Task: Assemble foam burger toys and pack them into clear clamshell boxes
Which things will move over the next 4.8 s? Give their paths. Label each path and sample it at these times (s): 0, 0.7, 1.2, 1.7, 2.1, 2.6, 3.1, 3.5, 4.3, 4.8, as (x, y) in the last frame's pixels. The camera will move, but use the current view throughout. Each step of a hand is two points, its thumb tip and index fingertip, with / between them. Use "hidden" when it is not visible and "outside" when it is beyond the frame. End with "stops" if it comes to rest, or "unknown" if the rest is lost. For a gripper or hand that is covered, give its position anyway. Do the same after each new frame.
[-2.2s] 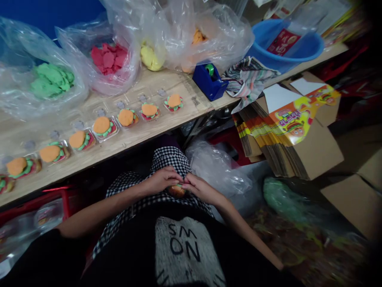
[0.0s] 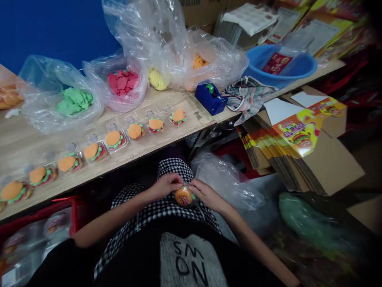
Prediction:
foam burger in clear clamshell: (184, 195) (196, 202) (195, 202) (195, 206) (192, 200) (190, 201) (183, 177) (188, 185) (179, 195) (179, 197)
left hand: (184, 187)/(182, 186) (191, 192)/(191, 191) (194, 191)/(193, 191) (195, 195)/(194, 196) (190, 190)/(190, 192) (190, 192)/(188, 192) (181, 174)/(180, 169) (186, 184)/(181, 177) (176, 185)/(176, 187) (177, 188)/(177, 191)
right hand: (190, 188)/(194, 194) (202, 196)/(208, 202) (195, 194)/(197, 198) (196, 198)/(201, 205) (199, 195)/(205, 202) (196, 192)/(201, 199) (196, 175)/(194, 181) (192, 177)/(195, 181) (186, 191)/(189, 194) (185, 192)/(189, 196)

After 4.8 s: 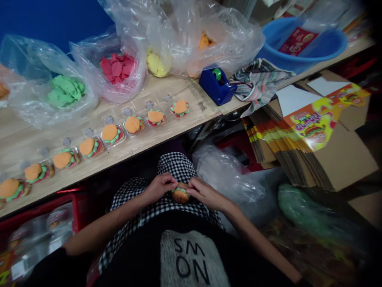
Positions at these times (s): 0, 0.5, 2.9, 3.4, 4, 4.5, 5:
foam burger in clear clamshell: (181, 194) (183, 190) outside outside outside (56, 137) (140, 134)
plastic bag of orange foam buns: (3, 89) (3, 89) hidden outside outside stops
left hand: (179, 185)/(179, 187) (181, 202)/(183, 186) outside outside outside (46, 135)/(55, 131) (136, 131)/(136, 127)
right hand: (187, 189)/(192, 193) (183, 186)/(183, 189) unknown

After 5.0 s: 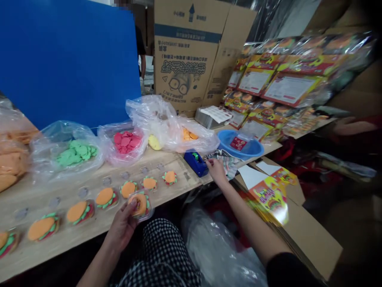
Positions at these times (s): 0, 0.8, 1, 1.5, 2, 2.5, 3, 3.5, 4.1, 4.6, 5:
foam burger in clear clamshell: (140, 206) (147, 196) (148, 193) (149, 195) (148, 195) (146, 202) (144, 207) (156, 250) outside outside outside
left hand: (138, 202)/(138, 199) (144, 194)/(145, 189) (144, 191)/(144, 187) (148, 192)/(147, 189) (148, 192)/(146, 191) (141, 199)/(141, 196) (142, 205)/(143, 201) (158, 263)/(155, 239) (154, 280)/(156, 277) (160, 284)/outside outside
right hand: (207, 162)/(206, 162) (208, 168)/(210, 171) (208, 170)/(210, 173) (207, 174)/(209, 177) (159, 198)/(162, 203) (161, 202)/(163, 203) (156, 213)/(155, 218) (165, 242)/(170, 246) (165, 286)/outside outside outside

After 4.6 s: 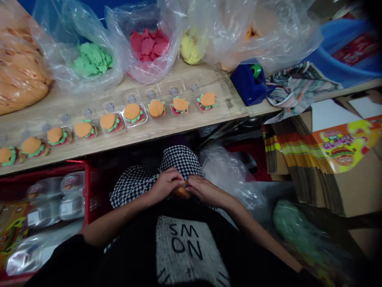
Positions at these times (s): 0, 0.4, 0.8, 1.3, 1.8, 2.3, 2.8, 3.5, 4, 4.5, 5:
foam burger in clear clamshell: (182, 190) (185, 193) (185, 177) (180, 157) (176, 178) (170, 185) outside (6, 229) (7, 232) (7, 225) (7, 225)
left hand: (184, 182)/(184, 184) (186, 186)/(184, 189) (186, 186)/(185, 166) (183, 174)/(177, 150) (174, 194)/(177, 170) (164, 205)/(169, 177) outside outside outside (48, 121)/(45, 113) (40, 125)/(37, 124)
right hand: (186, 189)/(190, 192) (187, 193)/(191, 198) (193, 172)/(197, 177) (194, 160)/(194, 164) (183, 176)/(187, 179) (167, 180)/(172, 181) (130, 183)/(135, 180) (120, 186)/(127, 183) (112, 179)/(121, 180) (63, 160)/(75, 163) (59, 161)/(67, 164)

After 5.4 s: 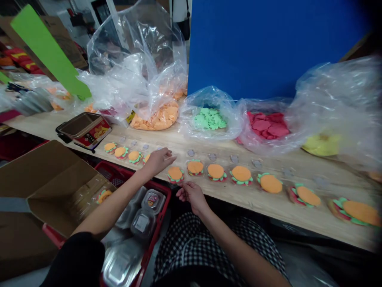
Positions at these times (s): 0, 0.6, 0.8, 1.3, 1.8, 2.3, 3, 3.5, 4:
foam burger in clear clamshell: (175, 175) (176, 180) (175, 180) (173, 188) (183, 203) (204, 259) (209, 272) (204, 268) (210, 234)
left hand: (174, 157)/(173, 156) (175, 176)/(175, 167) (172, 174)/(175, 170) (172, 186)/(168, 177) (187, 208)/(183, 194) (210, 274)/(203, 244) (206, 257)/(202, 261) outside/(205, 259) (209, 239)/(203, 231)
right hand: (182, 182)/(181, 186) (184, 183)/(184, 188) (185, 183)/(185, 188) (184, 187)/(184, 193) (193, 194)/(196, 202) (213, 255)/(222, 264) (217, 270)/(227, 279) (209, 266)/(214, 271) (222, 237)/(227, 241)

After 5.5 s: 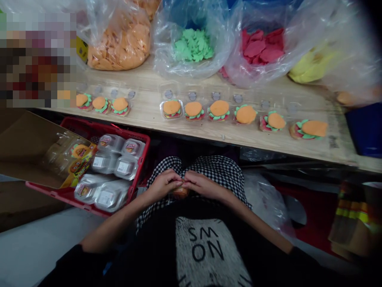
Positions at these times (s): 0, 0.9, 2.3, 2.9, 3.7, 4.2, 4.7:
foam burger in clear clamshell: (181, 191) (180, 192) (185, 167) (190, 161) (209, 147) (222, 137) (224, 127)
left hand: (181, 184)/(182, 185) (179, 185)/(179, 185) (184, 163)/(183, 154) (186, 158)/(185, 150) unknown
right hand: (182, 185)/(189, 189) (183, 186)/(189, 187) (194, 159)/(199, 166) (206, 148)/(202, 161) unknown

